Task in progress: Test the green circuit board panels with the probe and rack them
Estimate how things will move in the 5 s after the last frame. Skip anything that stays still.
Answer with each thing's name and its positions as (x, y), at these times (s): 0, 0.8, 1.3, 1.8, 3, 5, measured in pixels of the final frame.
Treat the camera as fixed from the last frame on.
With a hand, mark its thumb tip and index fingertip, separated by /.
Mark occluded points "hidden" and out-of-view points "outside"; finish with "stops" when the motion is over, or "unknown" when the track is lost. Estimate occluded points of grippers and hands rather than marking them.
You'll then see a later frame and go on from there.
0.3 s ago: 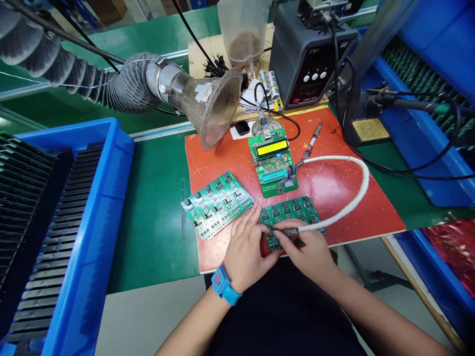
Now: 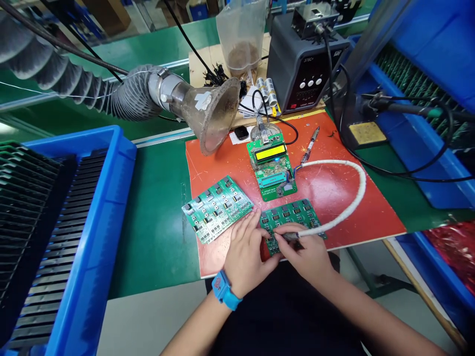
stack of green circuit board panels: (217, 209) (217, 209) (217, 209) (217, 209) (217, 209) (206, 214)
green circuit board panel: (290, 224) (290, 224) (290, 224) (290, 224) (290, 224) (199, 238)
left hand: (273, 250)/(270, 240) (274, 251)/(270, 243) (273, 251)/(269, 243) (274, 251)/(269, 244) (276, 252)/(270, 234) (172, 264)/(157, 220)
right hand: (280, 234)/(276, 235) (280, 235)/(276, 235) (279, 235)/(276, 235) (279, 234)/(276, 235) (280, 235)/(277, 234) (219, 222)/(221, 195)

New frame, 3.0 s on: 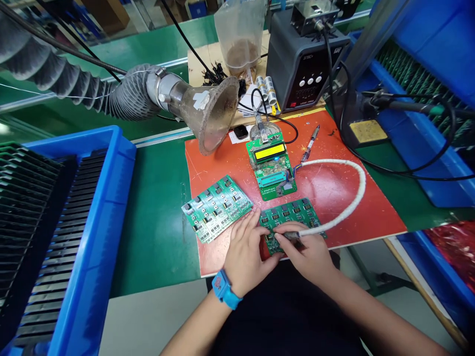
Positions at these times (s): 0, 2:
stack of green circuit board panels: (217, 209) (207, 214)
green circuit board panel: (290, 224) (208, 231)
left hand: (275, 251)/(270, 233) (172, 264)/(157, 220)
right hand: (280, 234)/(277, 234) (219, 222)/(221, 195)

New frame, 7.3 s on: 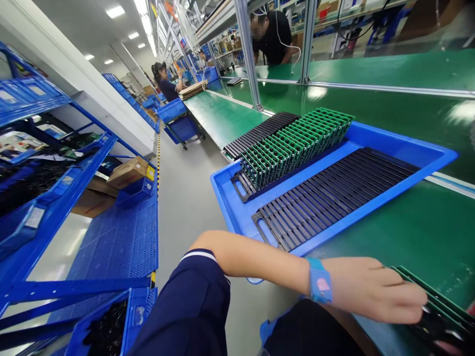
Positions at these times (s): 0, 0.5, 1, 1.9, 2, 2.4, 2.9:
stack of green circuit board panels: hidden (444, 318) (473, 166) (390, 143) (393, 141) (388, 143) (384, 146)
green circuit board panel: (432, 324) (411, 351) (252, 192) (229, 177) (231, 177) (234, 179) (237, 179)
left hand: (411, 318)/(401, 312) (385, 309)/(365, 306) (230, 189)/(239, 185) (224, 175)/(223, 174) (226, 176)/(226, 174) (227, 178)/(228, 175) (230, 176)/(233, 172)

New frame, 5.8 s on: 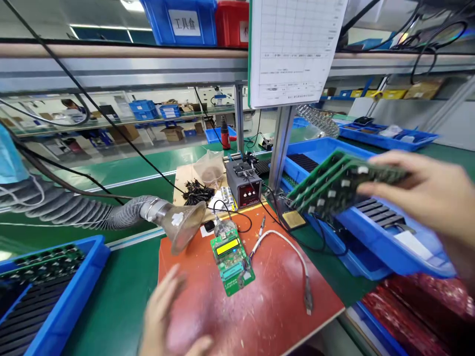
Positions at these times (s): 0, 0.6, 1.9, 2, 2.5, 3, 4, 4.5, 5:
test probe with white cable: (308, 297) (308, 300) (292, 310) stops
stack of green circuit board panels: (343, 186) (259, 330) (255, 323) stops
left hand: (213, 329)/(200, 277) (244, 330)/(247, 299) outside/(240, 309) outside/(239, 309) outside/(239, 310) outside/(240, 327) outside/(237, 317) outside/(242, 314) outside/(246, 329)
right hand: (352, 184)/(355, 169) (303, 288)/(308, 272) (286, 315)/(283, 304) (285, 315)/(282, 304) (285, 314)/(284, 308) stops

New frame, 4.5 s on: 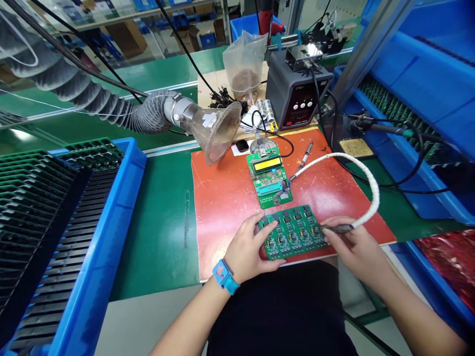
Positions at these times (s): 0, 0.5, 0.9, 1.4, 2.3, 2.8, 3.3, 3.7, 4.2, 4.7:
test probe with white cable: (341, 229) (341, 229) (342, 229) (336, 232) (331, 231) stops
left hand: (282, 262)/(277, 222) (282, 264)/(280, 234) (282, 262)/(279, 236) (280, 259)/(279, 235) (282, 262)/(275, 232) (283, 262)/(274, 231) (283, 263)/(273, 231) (282, 263)/(270, 243) (280, 262)/(266, 243) (281, 260)/(283, 231)
right hand: (326, 230)/(327, 226) (325, 230)/(327, 226) (326, 229)/(328, 225) (320, 233)/(320, 229) (316, 234)/(315, 228) stops

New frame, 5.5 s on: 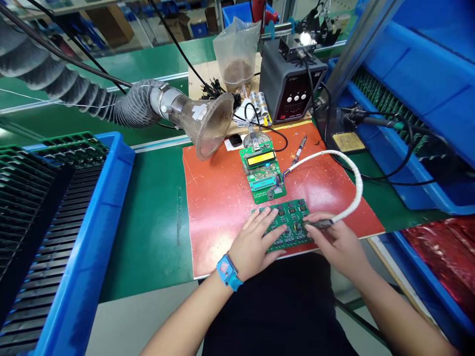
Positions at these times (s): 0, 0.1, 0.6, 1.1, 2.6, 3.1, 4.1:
test probe with white cable: (323, 223) (323, 224) (323, 223) (325, 223) (311, 230) stops
left hand: (283, 251)/(286, 227) (283, 251)/(286, 227) (294, 252)/(299, 224) (294, 254)/(290, 219) (286, 252)/(284, 227) (273, 263)/(269, 214) (275, 265)/(266, 221)
right hand: (308, 227)/(307, 222) (309, 227)/(308, 221) (309, 226)/(308, 221) (309, 226)/(309, 220) (297, 230)/(297, 226) stops

